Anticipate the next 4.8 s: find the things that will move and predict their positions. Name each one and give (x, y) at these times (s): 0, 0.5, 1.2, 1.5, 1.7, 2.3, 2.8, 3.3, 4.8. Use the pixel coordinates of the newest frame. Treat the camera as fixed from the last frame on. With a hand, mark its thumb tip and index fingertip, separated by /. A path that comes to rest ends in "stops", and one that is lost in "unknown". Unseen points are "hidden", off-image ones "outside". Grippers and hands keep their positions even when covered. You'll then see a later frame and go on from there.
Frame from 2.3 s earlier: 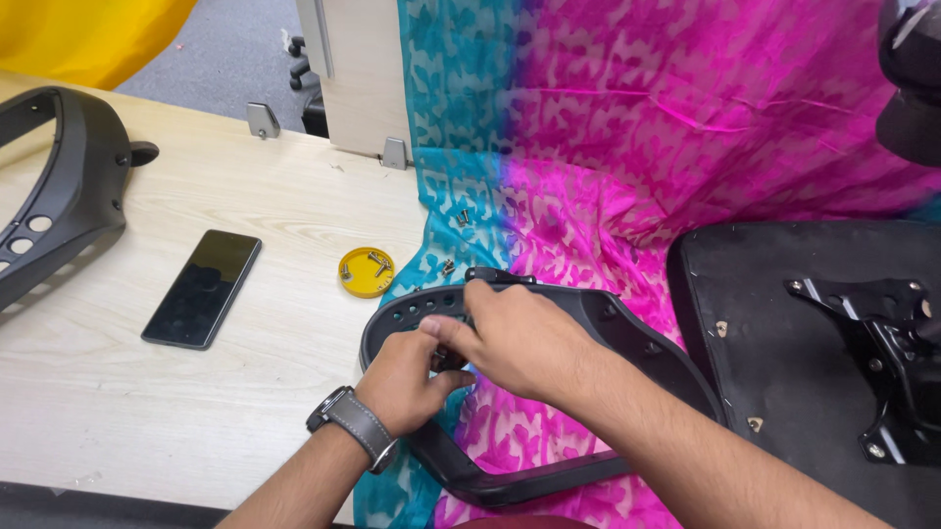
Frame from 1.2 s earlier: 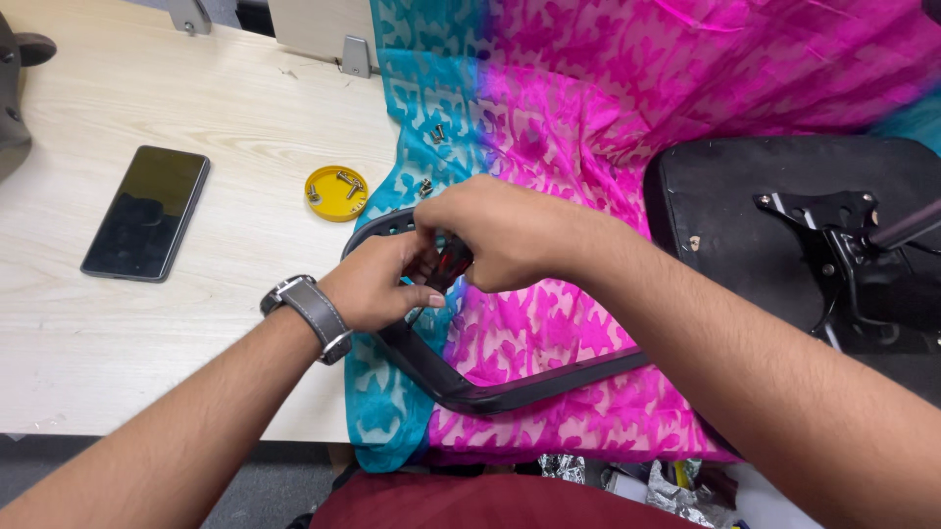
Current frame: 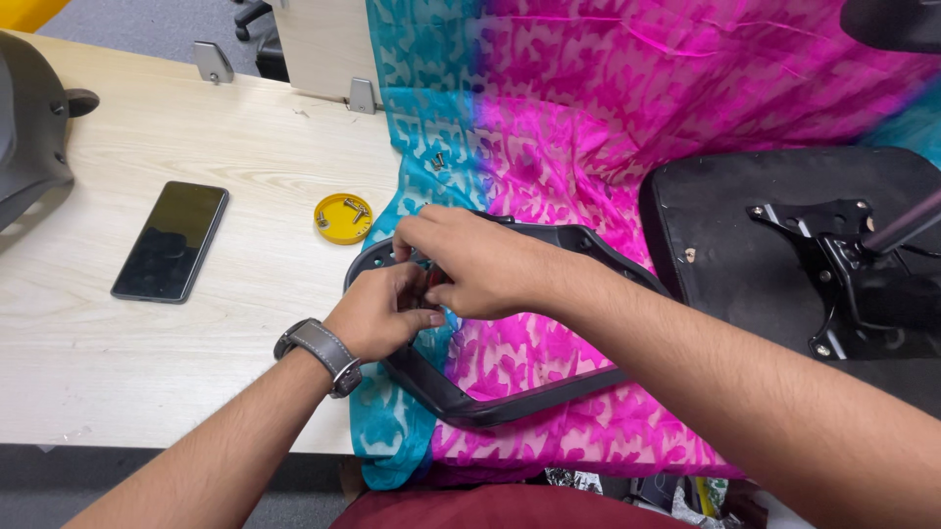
black plastic chair armrest frame: (559, 242) (488, 410) (560, 246) (559, 247) (558, 249) (562, 248) (557, 248) (567, 248) (522, 254)
red and black handled screwdriver: (432, 279) (432, 284) (434, 293) (431, 295) (427, 297) (436, 298) (436, 302) (442, 297) (500, 245)
left hand: (442, 325)/(423, 301) (442, 321)/(440, 283) (451, 320)/(455, 288) (444, 324)/(441, 292) (450, 327)/(444, 287) (443, 325)/(450, 287) (452, 338)/(445, 310) (449, 321)/(449, 275) (403, 310)/(402, 312)
right hand: (423, 297)/(407, 255) (424, 252)/(441, 255) (434, 267)/(448, 262) (431, 261)/(450, 261) (411, 265)/(445, 253) (440, 278)/(451, 275) (437, 288)/(456, 258) (439, 274)/(464, 262) (550, 211)/(551, 224)

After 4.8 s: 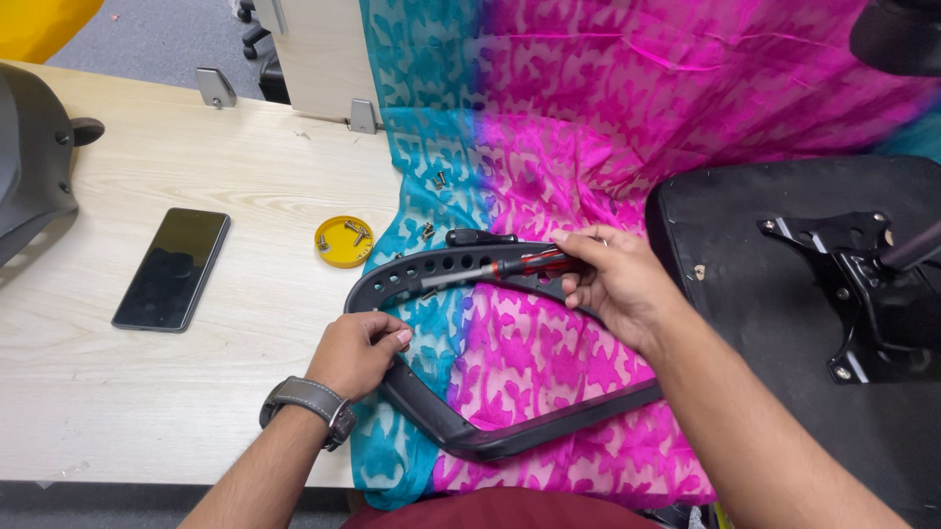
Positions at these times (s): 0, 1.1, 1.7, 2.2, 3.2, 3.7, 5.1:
black plastic chair armrest frame: (529, 276) (521, 245) (478, 262) (575, 280) (544, 260) (549, 258) (577, 282)
red and black handled screwdriver: (507, 267) (413, 218) (475, 256) (443, 290) (415, 253) (415, 305) (416, 286)
left hand: (408, 332)/(408, 333) (344, 249)/(343, 238) (363, 308)/(362, 259) (380, 344)/(366, 275) (431, 300)/(430, 279) (408, 267)/(424, 260) (364, 314)/(370, 287)
right hand: (558, 234)/(559, 246) (407, 241)/(409, 246) (500, 253)/(499, 243) (466, 277)/(468, 271) (396, 251)/(415, 235) (426, 294)/(440, 266) (437, 266)/(467, 279)

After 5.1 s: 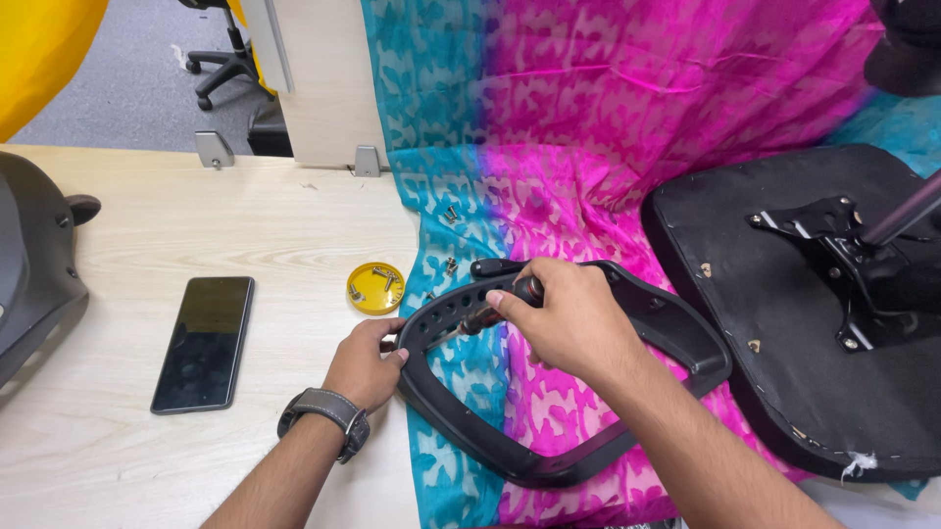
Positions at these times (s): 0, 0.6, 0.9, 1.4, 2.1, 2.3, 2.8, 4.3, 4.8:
black plastic chair armrest frame: (617, 294) (613, 291) (586, 278) (601, 271) (593, 270) (590, 269) (588, 267) (603, 274) (612, 281)
red and black handled screwdriver: (478, 319) (478, 315) (457, 310) (458, 299) (453, 300) (448, 295) (448, 295) (467, 302) (472, 312)
left hand: (405, 352)/(404, 324) (416, 359)/(409, 319) (464, 340)/(467, 287) (483, 324)/(480, 302) (468, 325)/(463, 309) (459, 319)/(457, 305) (459, 319)/(460, 302) (476, 335)/(488, 310) (472, 350)/(469, 323)
right hand: (497, 298)/(523, 305) (491, 298)/(506, 295) (475, 310)/(482, 285) (451, 283)/(495, 288) (453, 281)/(478, 278) (445, 280)/(460, 262) (454, 277)/(468, 267) (457, 277)/(465, 264) (483, 288)/(507, 302)

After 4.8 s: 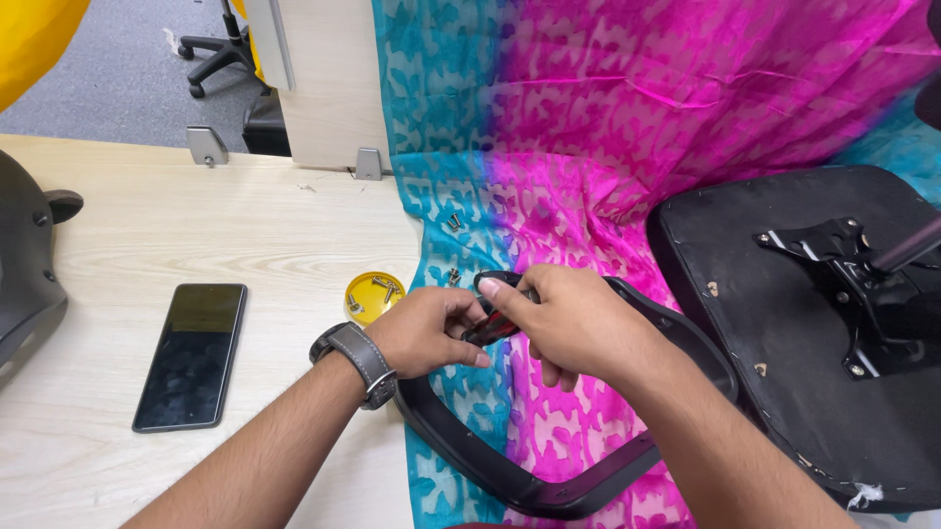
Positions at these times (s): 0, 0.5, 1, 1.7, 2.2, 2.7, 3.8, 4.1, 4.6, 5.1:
red and black handled screwdriver: (484, 329) (483, 317) (484, 317) (481, 316) (474, 320) (476, 315) (483, 322) (483, 317) (504, 317) (500, 322)
left hand: (480, 366)/(476, 337) (479, 346)/(484, 316) (479, 355)/(479, 320) (481, 353)/(481, 321) (480, 356)/(483, 329) (475, 360)/(470, 333) (485, 365)/(480, 334) (492, 358)/(488, 324) (425, 376)/(437, 366) (424, 377)/(433, 361)
right hand: (497, 306)/(520, 320) (476, 293)/(469, 276) (496, 293)/(510, 299) (482, 312)/(504, 286) (477, 305)/(481, 281) (480, 304)/(492, 291) (494, 285)/(514, 286) (491, 287)/(519, 291) (524, 261)/(536, 271) (514, 269)/(529, 280)

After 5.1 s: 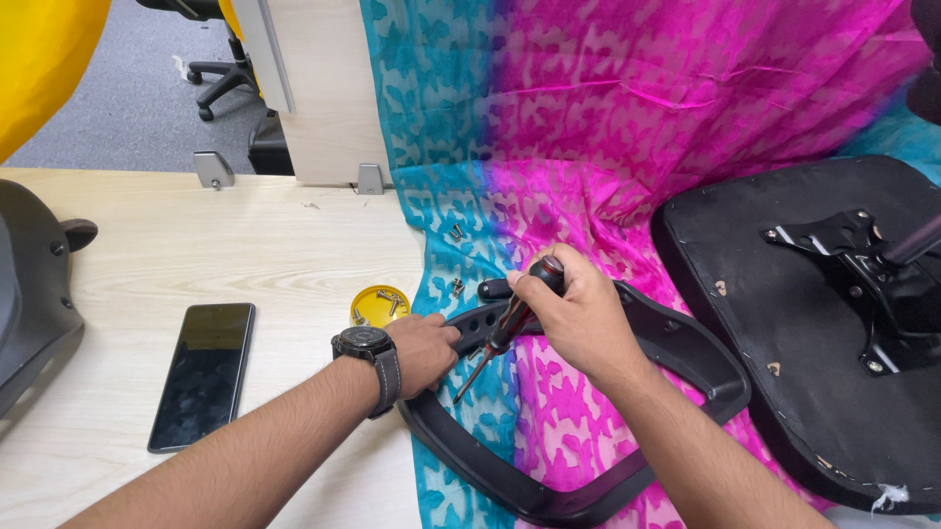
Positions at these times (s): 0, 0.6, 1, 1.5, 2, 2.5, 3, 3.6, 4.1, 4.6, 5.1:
black plastic chair armrest frame: (635, 316) (633, 318) (630, 314) (604, 306) (604, 306) (604, 306) (593, 305) (612, 317) (600, 307) (561, 295) (566, 301)
red and black handled screwdriver: (503, 332) (501, 329) (500, 330) (514, 348) (476, 369) (556, 366) (603, 337) (640, 403) (626, 393) (642, 246) (621, 339)
left hand: (432, 388)/(441, 372) (429, 377)/(435, 368) (439, 372)/(435, 364) (446, 335)/(442, 345) (389, 308)/(384, 316) (393, 354)/(389, 367) (441, 415)/(393, 400) (514, 474)/(469, 415) (516, 455)/(480, 408) (537, 430)/(513, 420) (433, 371)/(391, 375)
right hand: (515, 278)/(530, 288) (513, 273)/(529, 285) (514, 274)/(529, 286) (492, 272)/(499, 279) (410, 327)/(412, 314) (513, 296)/(520, 299) (658, 290)/(641, 311) (660, 350)/(658, 365) (641, 349)/(640, 358) (694, 256)/(667, 272) (627, 360)/(602, 374)

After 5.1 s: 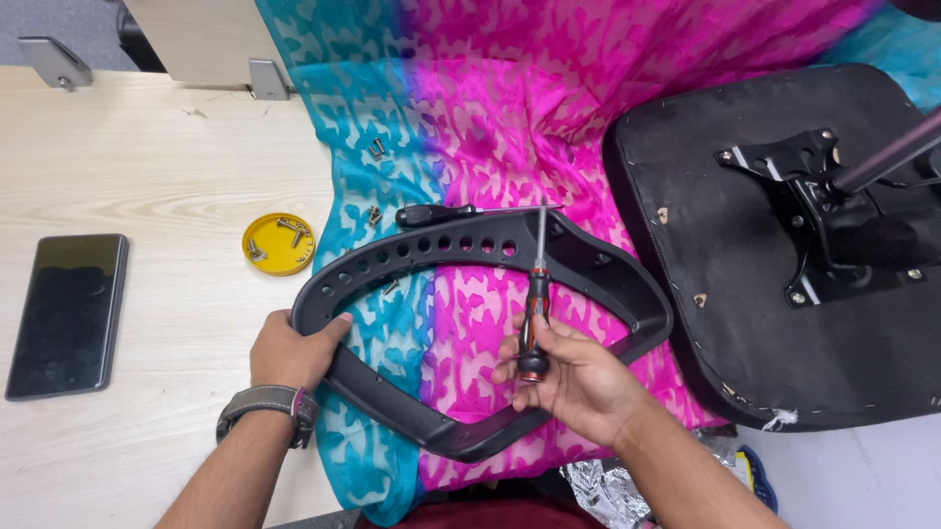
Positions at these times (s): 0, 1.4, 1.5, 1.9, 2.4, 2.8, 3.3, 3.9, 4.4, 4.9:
black plastic chair armrest frame: (493, 242) (896, 423) outside (883, 88) (586, 202) (527, 208) (527, 237) (551, 257) stops
red and black handled screwdriver: (538, 291) outside hidden outside (787, 246) (681, 231) (656, 238) (710, 231) (734, 226) (757, 226)
curved grey trim strip: hidden hidden hidden (788, 140) (582, 222) (531, 225) (532, 199) (567, 173) (569, 174) (641, 298)
left hand: (343, 322)/(301, 325) (596, 206)/(514, 136) (580, 228)/(483, 180) (483, 368)/(387, 311) (441, 330)/(361, 287) (437, 288)/(386, 243) (490, 245)/(427, 250) (482, 270)/(451, 305) (414, 384)/(430, 364) (425, 389)/(435, 356)
right hand: (541, 315)/(515, 329) outside/(930, 189) outside outside (729, 283)/(717, 282) (625, 268)/(639, 265) (628, 261)/(633, 282) (672, 258)/(664, 268) (688, 262)/(694, 269) (728, 274)/(711, 241)

